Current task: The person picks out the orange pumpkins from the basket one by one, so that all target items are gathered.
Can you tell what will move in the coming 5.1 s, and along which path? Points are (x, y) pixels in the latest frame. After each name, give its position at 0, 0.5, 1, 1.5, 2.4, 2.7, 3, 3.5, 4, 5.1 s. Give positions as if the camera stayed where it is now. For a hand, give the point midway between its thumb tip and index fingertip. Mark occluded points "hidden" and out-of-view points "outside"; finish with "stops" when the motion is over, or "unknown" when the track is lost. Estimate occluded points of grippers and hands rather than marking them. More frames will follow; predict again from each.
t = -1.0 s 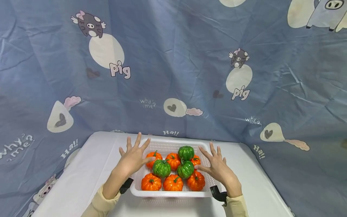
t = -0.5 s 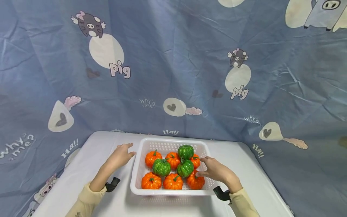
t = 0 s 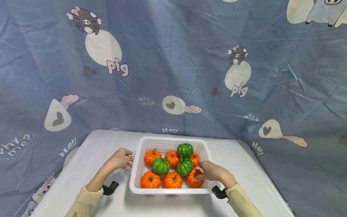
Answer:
orange toy pumpkin: (195, 178) (195, 178) (195, 179) (195, 178) (203, 173) (208, 165) (218, 156) (223, 154) (223, 158) (222, 157)
right hand: (193, 177) (194, 180) (194, 181) (195, 180) (201, 171) (207, 163) (216, 155) (221, 154) (221, 156) (220, 150)

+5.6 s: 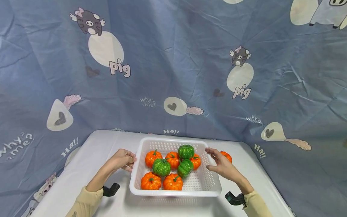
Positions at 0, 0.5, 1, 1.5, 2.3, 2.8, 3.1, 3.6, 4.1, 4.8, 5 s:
orange toy pumpkin: (173, 183) (173, 183) (173, 183) (173, 183) (172, 182) (172, 182) (173, 181) (178, 178) (205, 160) (243, 160) (244, 162)
right hand: (202, 158) (181, 173) (172, 179) (170, 183) (171, 182) (170, 180) (170, 180) (176, 175) (203, 158) (241, 158) (241, 163)

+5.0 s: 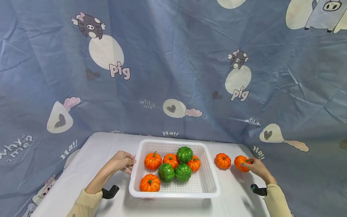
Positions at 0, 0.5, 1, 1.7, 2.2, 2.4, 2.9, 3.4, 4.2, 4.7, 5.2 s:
orange toy pumpkin: (194, 164) (194, 164) (194, 164) (194, 164) (194, 164) (194, 164) (194, 164) (193, 163) (193, 164) (195, 168) (206, 163)
right hand: (240, 164) (236, 165) (235, 159) (211, 160) (200, 163) (198, 161) (194, 161) (191, 165) (191, 164) (193, 167) (204, 162)

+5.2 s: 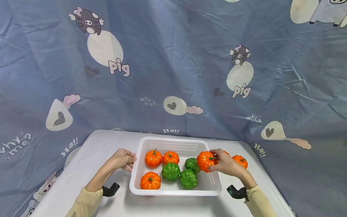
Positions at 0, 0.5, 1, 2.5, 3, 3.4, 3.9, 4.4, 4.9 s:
orange toy pumpkin: (207, 162) (233, 163) (235, 172) stops
right hand: (205, 160) (229, 163) (233, 171) (219, 155) (200, 157) (185, 151) (169, 153) (167, 161) (169, 159)

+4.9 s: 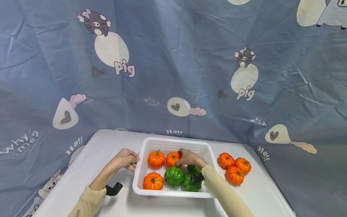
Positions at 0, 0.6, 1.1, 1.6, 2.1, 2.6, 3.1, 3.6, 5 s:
orange toy pumpkin: (174, 159) (186, 157) (195, 164) (235, 158) (259, 173) (254, 178) (252, 178) stops
right hand: (172, 160) (184, 156) (194, 162) (233, 159) (257, 173) (252, 179) (252, 179) (247, 164) (151, 177)

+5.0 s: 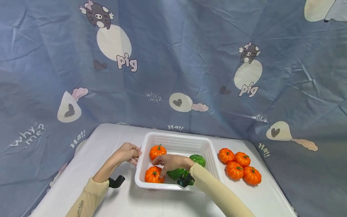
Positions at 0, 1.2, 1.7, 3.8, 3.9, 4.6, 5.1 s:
orange toy pumpkin: (155, 175) (173, 161) (186, 161) hidden (266, 177) stops
right hand: (153, 171) (169, 160) (185, 158) unknown

